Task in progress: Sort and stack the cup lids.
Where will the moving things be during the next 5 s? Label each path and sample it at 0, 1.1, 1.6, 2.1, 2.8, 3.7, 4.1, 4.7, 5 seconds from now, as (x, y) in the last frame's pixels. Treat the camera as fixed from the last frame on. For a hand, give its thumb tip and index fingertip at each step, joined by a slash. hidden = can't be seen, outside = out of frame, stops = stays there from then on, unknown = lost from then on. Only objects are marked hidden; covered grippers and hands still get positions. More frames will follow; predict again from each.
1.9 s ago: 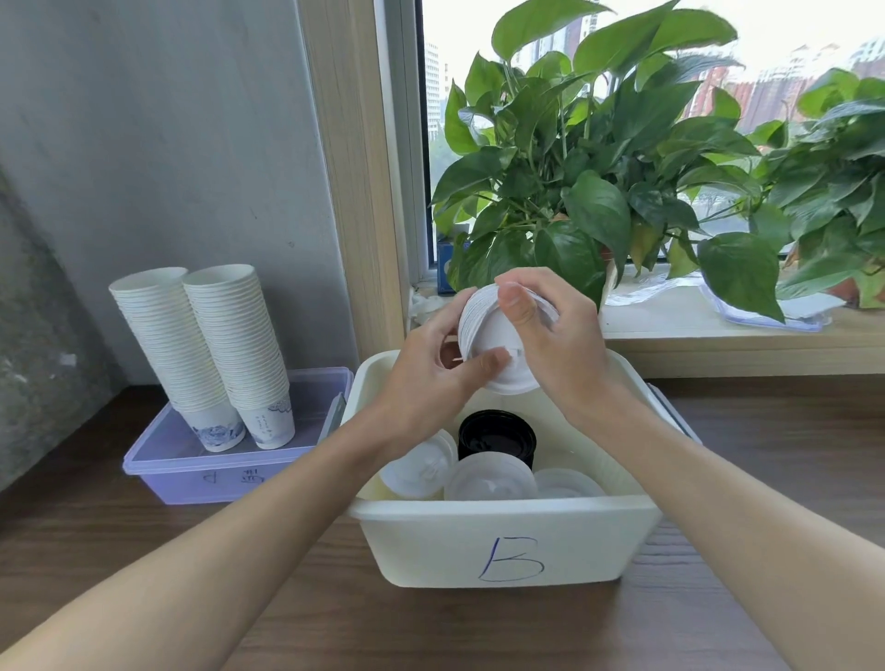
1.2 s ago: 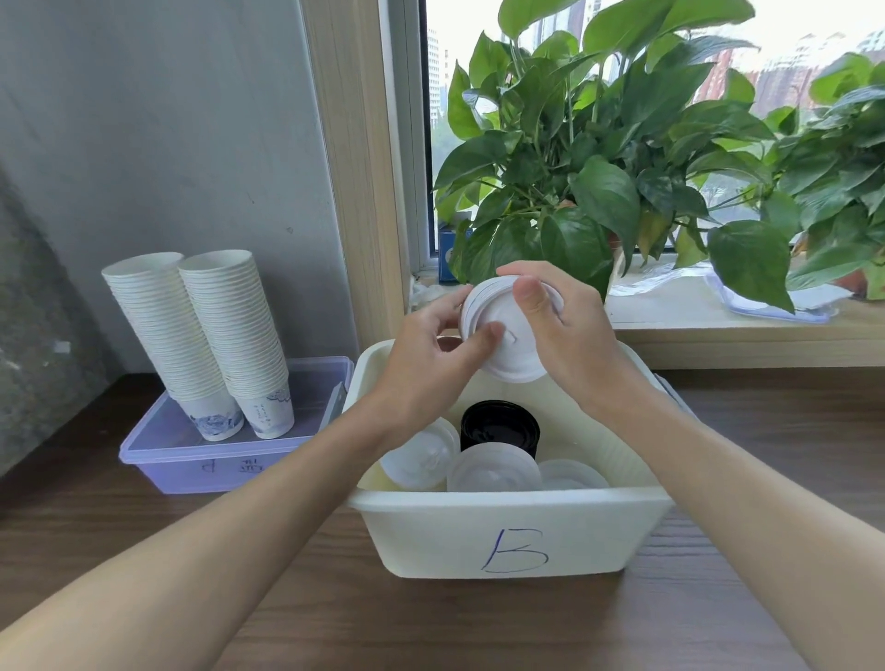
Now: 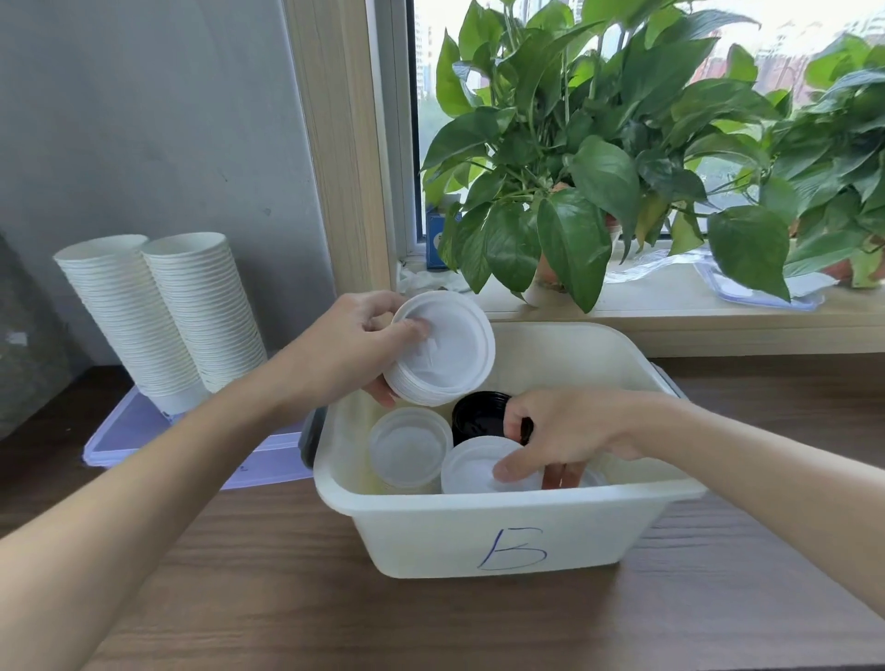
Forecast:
short stack of white cup lids: (440, 347) (503, 446) (487, 467) (480, 472) stops
tall stack of white cup lids: (489, 469) (591, 360) (579, 365) (535, 367) (474, 340) (477, 325) (473, 348) (470, 326) (471, 313)
single white cup lid: (588, 479) (588, 479) (588, 479) (588, 479) (557, 468) (572, 297) (491, 286) (483, 291) (477, 304)
left hand: (426, 320)/(439, 324) (492, 420)/(479, 453) (472, 451)/(467, 460) (522, 324)/(510, 310) (444, 314)/(452, 316) (438, 302)/(436, 293) (433, 294)/(464, 305) (454, 292)/(460, 280) (445, 301)/(463, 264)
right hand: (496, 478)/(513, 453) (639, 349)/(626, 335) (622, 351)/(609, 335) (577, 343)/(569, 336) (571, 461)/(564, 449) (602, 271)/(597, 274) (521, 278)/(515, 274) (494, 279)/(495, 286) (480, 263)/(461, 286)

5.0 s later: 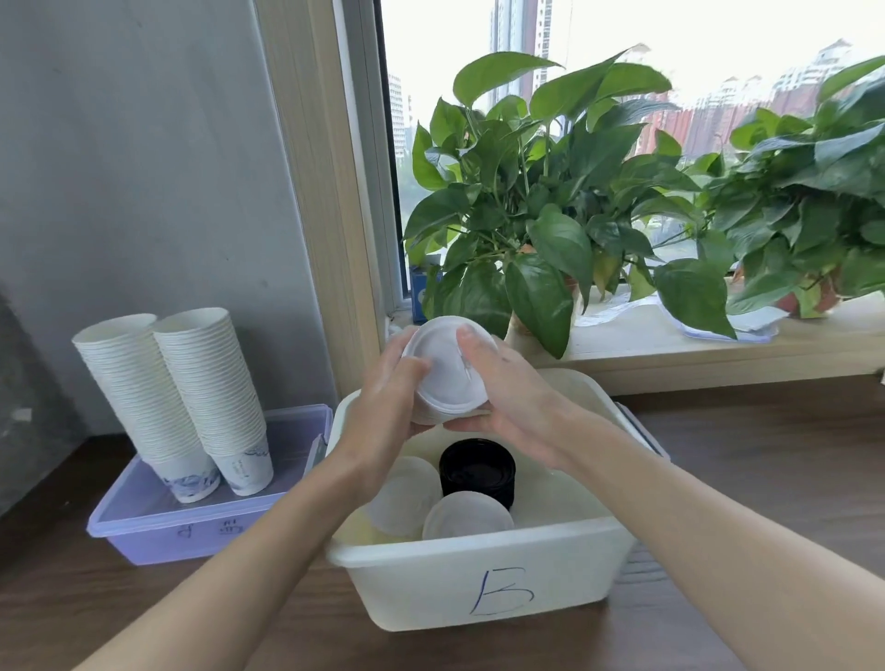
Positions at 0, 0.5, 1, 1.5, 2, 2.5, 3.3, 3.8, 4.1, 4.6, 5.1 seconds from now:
tall stack of white cup lids: (448, 371) (448, 376) (457, 371) (457, 373) (460, 366) (463, 371) (468, 368) (472, 377) (473, 379) (478, 388) (523, 397)
left hand: (425, 360)/(441, 326) (442, 358)/(447, 339) (469, 370)/(432, 330) (462, 376)/(434, 323) (471, 371)/(437, 320) (465, 375)/(449, 330) (469, 384)/(441, 321) (475, 390)/(451, 321) (476, 378)/(461, 338) (476, 388)/(476, 346) (514, 401)/(527, 379)
right hand: (454, 325)/(441, 343) (452, 337)/(438, 352) (456, 336)/(451, 317) (447, 346)/(452, 325) (439, 359)/(457, 308) (448, 340)/(461, 329) (454, 341)/(453, 314) (451, 370)/(454, 326) (455, 364)/(462, 318) (456, 360)/(460, 332) (507, 360)/(506, 374)

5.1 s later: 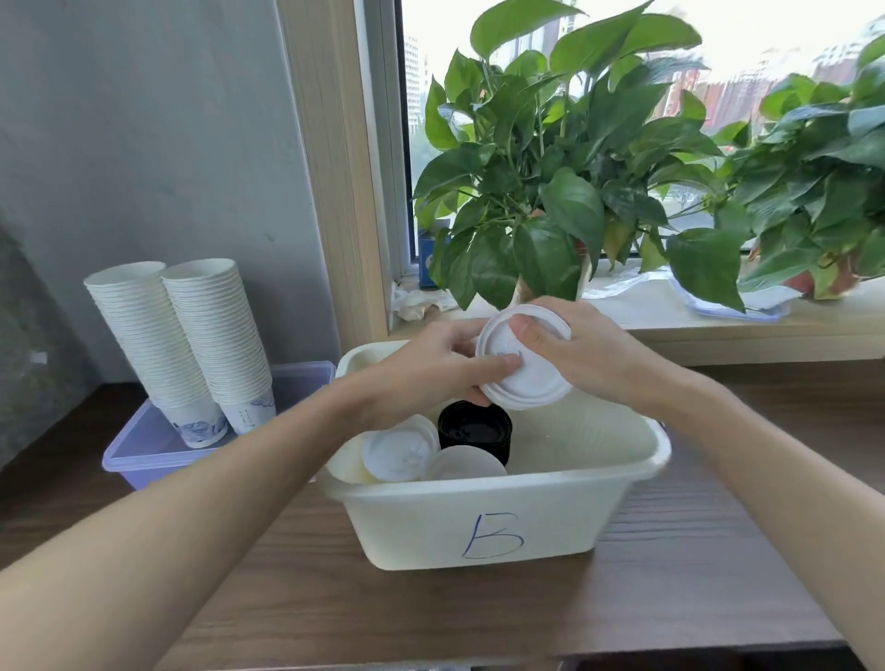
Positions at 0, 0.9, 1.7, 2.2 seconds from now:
tall stack of white cup lids: (524, 357) (553, 442) stops
cream plastic bin marked B: (489, 463) (489, 463) (479, 463) (441, 401)
left hand: (515, 359)/(529, 339) (519, 416)/(530, 409) (454, 520)/(419, 441) (396, 415)/(374, 370)
right hand: (510, 318)/(508, 334) (575, 387)/(563, 397) (520, 455)/(530, 406) (456, 393)/(480, 347)

